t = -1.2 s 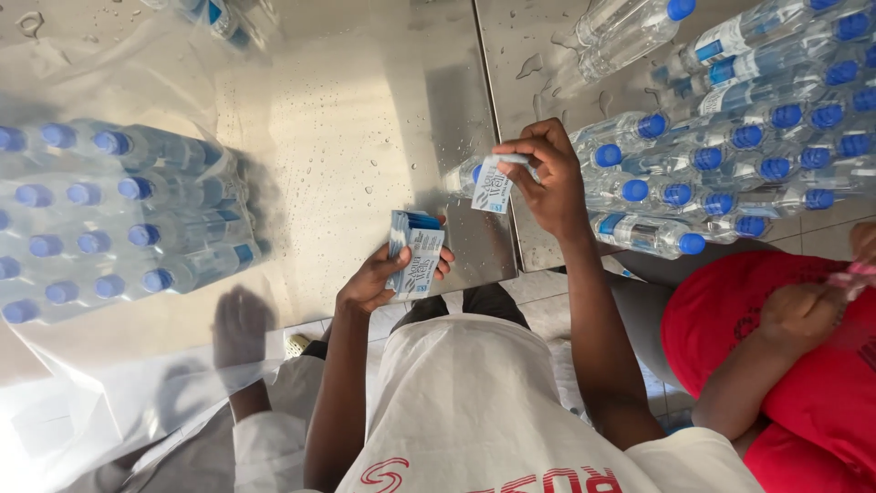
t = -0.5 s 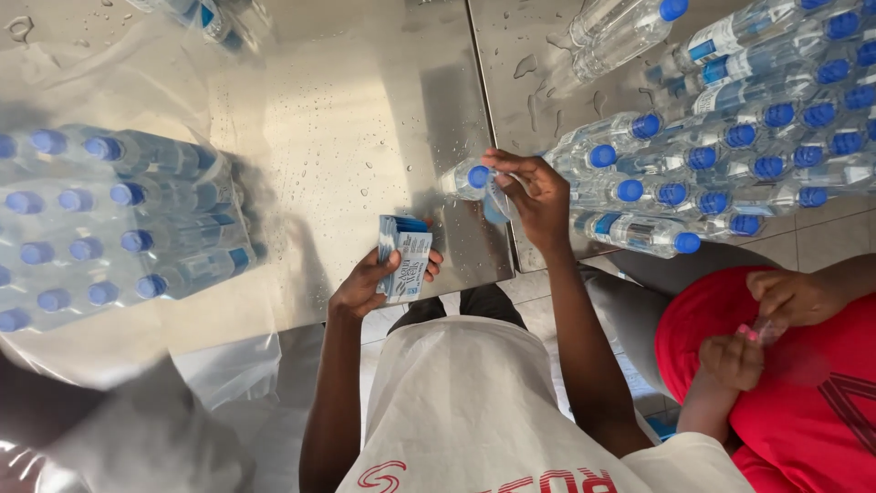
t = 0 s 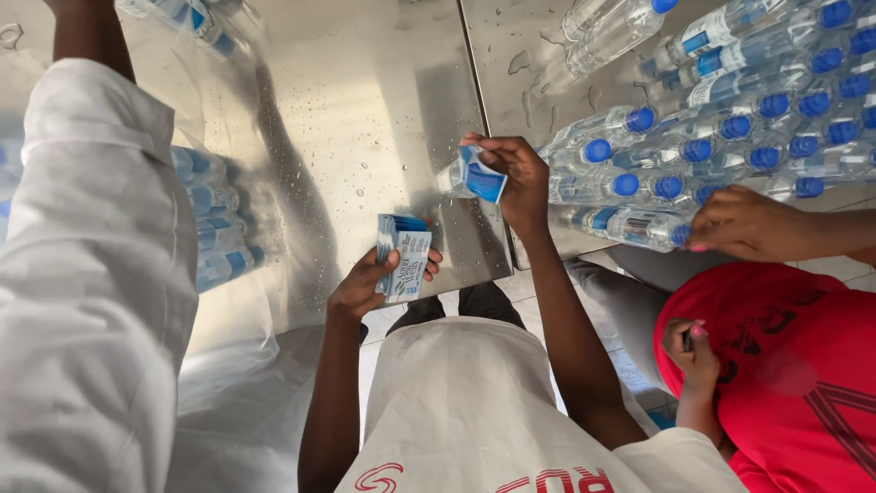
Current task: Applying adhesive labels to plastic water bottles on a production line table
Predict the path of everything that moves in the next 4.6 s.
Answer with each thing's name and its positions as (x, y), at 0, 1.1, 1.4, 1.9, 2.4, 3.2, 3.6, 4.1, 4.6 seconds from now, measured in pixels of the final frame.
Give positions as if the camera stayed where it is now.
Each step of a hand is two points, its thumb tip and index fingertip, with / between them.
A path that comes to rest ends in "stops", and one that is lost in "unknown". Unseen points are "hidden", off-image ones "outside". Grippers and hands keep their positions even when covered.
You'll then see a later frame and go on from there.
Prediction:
stack of blue and white labels: (401, 256) (401, 256) (411, 254) (446, 247) (451, 249) (405, 267) (408, 273) (390, 267) (392, 269)
clear water bottle with blue cap: (457, 178) (459, 178) (462, 175) (594, 226) stops
clear water bottle with blue cap: (613, 36) (613, 36) (613, 36) (613, 36) (540, 93) (432, 178) stops
blue and white label sleeve: (482, 175) (458, 182) (460, 179) (567, 221) stops
blue and white label sleeve: hidden hidden hidden hidden hidden hidden (423, 252) (436, 179) (436, 178)
left hand: (400, 250)/(434, 242) (395, 251)/(426, 243) (405, 248)/(436, 240) (445, 240)/(471, 239) (449, 246)/(478, 221) (400, 263)/(430, 254) (405, 269)/(435, 259) (382, 264)/(415, 249) (385, 264)/(415, 250)
right hand: (481, 154)/(481, 146) (440, 200)/(472, 157) (438, 193)/(483, 149) (552, 229)/(628, 238) unknown

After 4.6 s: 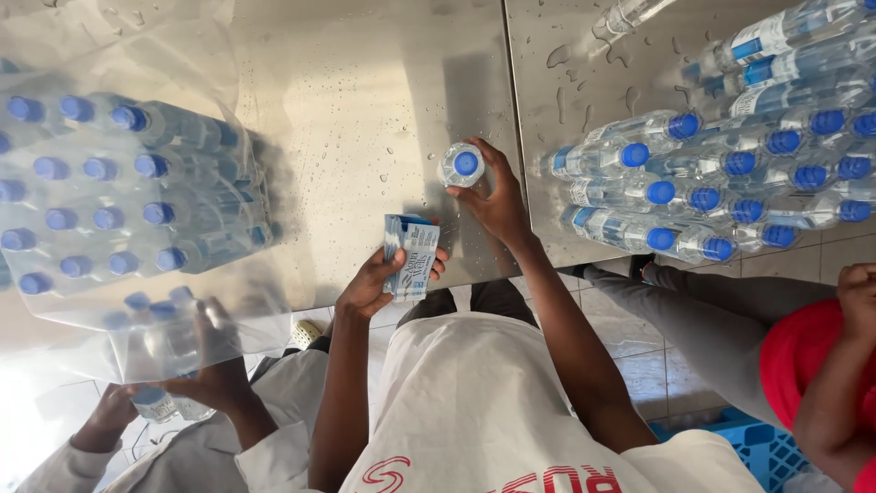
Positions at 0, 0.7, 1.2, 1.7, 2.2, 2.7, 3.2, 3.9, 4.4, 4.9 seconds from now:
stack of blue and white labels: (411, 255) (417, 254) (435, 249) (417, 248) (423, 260) (438, 282) (442, 273) (415, 247) (449, 229) (416, 228)
clear water bottle with blue cap: (463, 166) (473, 175) (592, 214) stops
clear water bottle with blue cap: (632, 15) (632, 15) (632, 15) outside (478, 193) stops
blue and white label sleeve: (461, 167) (464, 178) (566, 207) stops
blue and white label sleeve: hidden hidden hidden hidden hidden (460, 272) (491, 244) (490, 199) (495, 189) (487, 188)
left hand: (404, 249)/(435, 238) (415, 247)/(439, 239) (433, 242)/(459, 239) (417, 237)/(439, 231) (421, 243)/(451, 239) (441, 278)/(464, 270) (438, 273)/(464, 260) (408, 247)/(438, 230) (439, 229)/(471, 216) (411, 222)/(441, 216)
right hand: (447, 190)/(476, 136) (449, 187)/(500, 146) (569, 199)/(612, 179) outside (485, 213)/(476, 161) (464, 274)/(464, 255) (490, 226)/(488, 207) (505, 181)/(508, 166) (498, 216)/(515, 180) (472, 213)/(503, 166)

